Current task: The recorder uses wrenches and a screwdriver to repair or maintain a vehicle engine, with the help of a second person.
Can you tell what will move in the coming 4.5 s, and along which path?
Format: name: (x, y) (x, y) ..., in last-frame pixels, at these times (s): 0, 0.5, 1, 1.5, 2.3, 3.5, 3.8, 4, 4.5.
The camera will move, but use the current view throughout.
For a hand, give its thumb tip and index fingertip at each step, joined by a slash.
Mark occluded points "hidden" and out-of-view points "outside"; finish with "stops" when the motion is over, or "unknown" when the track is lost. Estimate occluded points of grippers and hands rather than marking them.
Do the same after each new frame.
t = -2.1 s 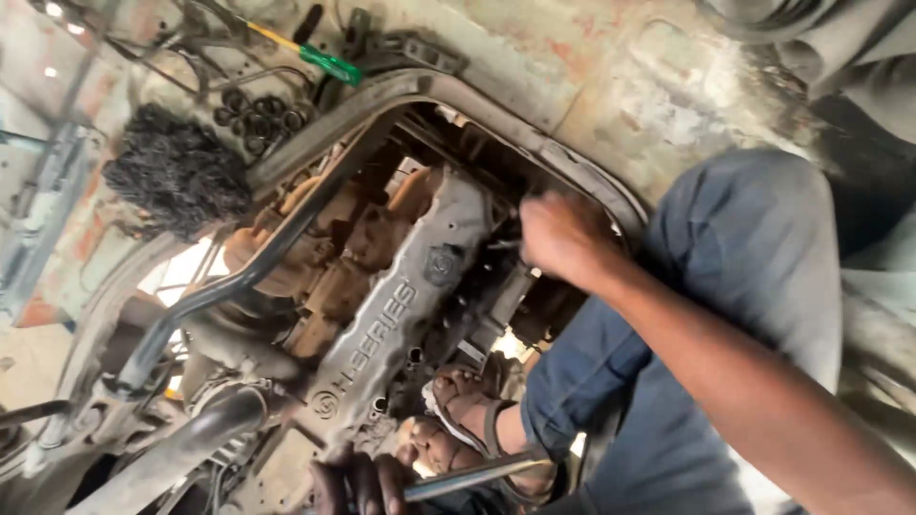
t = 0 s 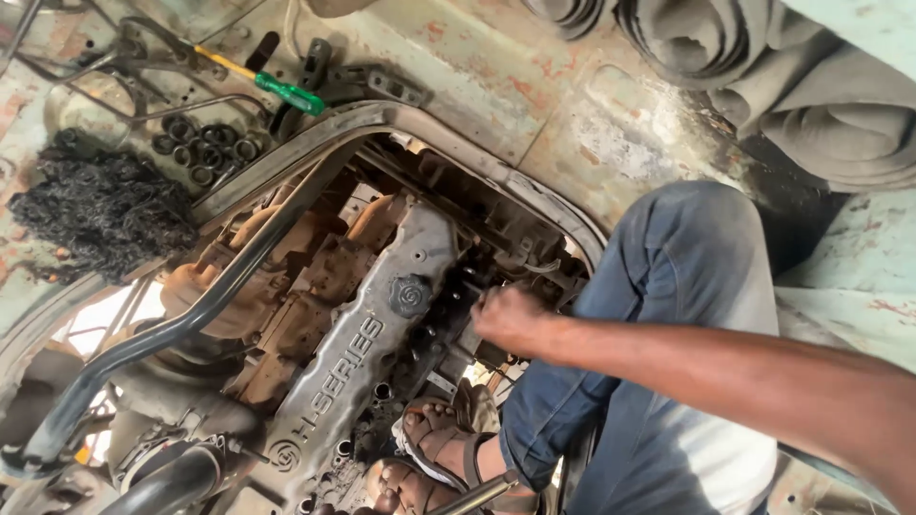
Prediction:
chrome socket extension bar: hidden hidden outside outside (554, 325) (543, 301) (549, 299) (540, 304) (519, 312)
long black-handled screwdriver: hidden hidden hidden (466, 235) (493, 306) (501, 310) (487, 310) (480, 300) (479, 274)
right hand: (496, 318)/(492, 303) (491, 280)/(499, 281) (467, 268)/(469, 256) (448, 252)/(454, 218) (565, 343)/(556, 383) (545, 316)/(538, 356) (550, 312)/(542, 355) (546, 318)/(539, 360) (526, 329)/(526, 370)

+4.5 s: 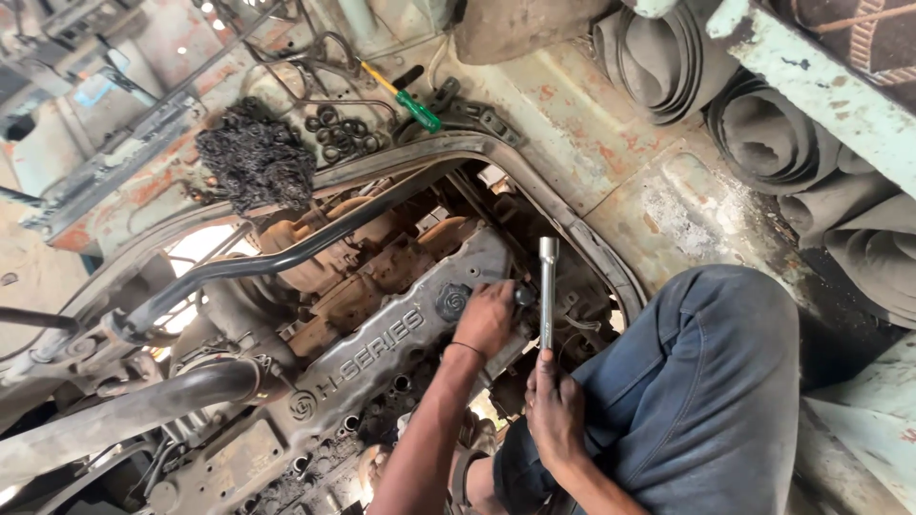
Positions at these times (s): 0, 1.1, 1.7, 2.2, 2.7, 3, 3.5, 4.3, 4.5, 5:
chrome socket extension bar: (547, 336) (554, 349) (565, 341) (527, 333) (574, 317) (565, 270) (553, 273) (579, 266) (563, 219) (578, 250)
long black-handled screwdriver: (522, 298) (523, 313) (530, 312) (529, 308) (528, 305) (519, 309) (526, 337) (539, 322) (534, 330) (528, 340)
left hand: (509, 314)/(512, 293) (518, 315)/(519, 295) (517, 323)/(519, 304) (520, 321)/(523, 297) (542, 316)/(525, 315) (546, 320)/(509, 292) (557, 335)/(534, 370) (571, 327)/(534, 337) (581, 334)/(490, 332) (583, 339)/(480, 336)
right hand: (548, 352)/(535, 390) (535, 363)/(523, 393) (541, 360)/(531, 379) (524, 353)/(508, 384) (576, 326)/(553, 357) (564, 299)/(575, 341) (569, 264)/(569, 257) (607, 253)/(606, 251) (584, 240)/(585, 233) (619, 251)/(620, 248)

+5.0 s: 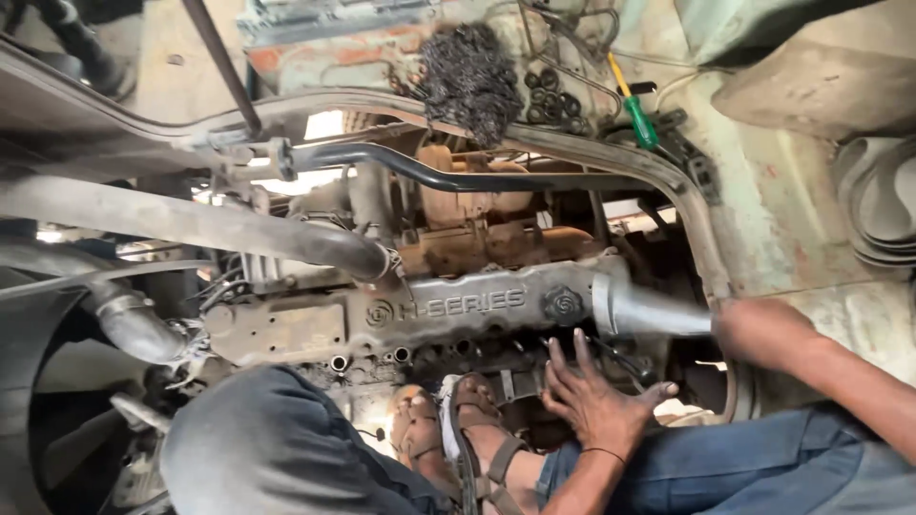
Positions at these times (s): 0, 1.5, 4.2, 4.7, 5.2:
chrome socket extension bar: (687, 315) (485, 316) (393, 164) (382, 102) (402, 196)
long black-handled screwdriver: (618, 360) (611, 324) hidden hidden (631, 292)
left hand: (672, 388)/(574, 332) (476, 244)/(485, 305) (396, 107)/(393, 131) (385, 66)/(377, 83) (402, 156)/(412, 153)
right hand: (730, 337)/(730, 336) (624, 335)/(626, 330) unknown

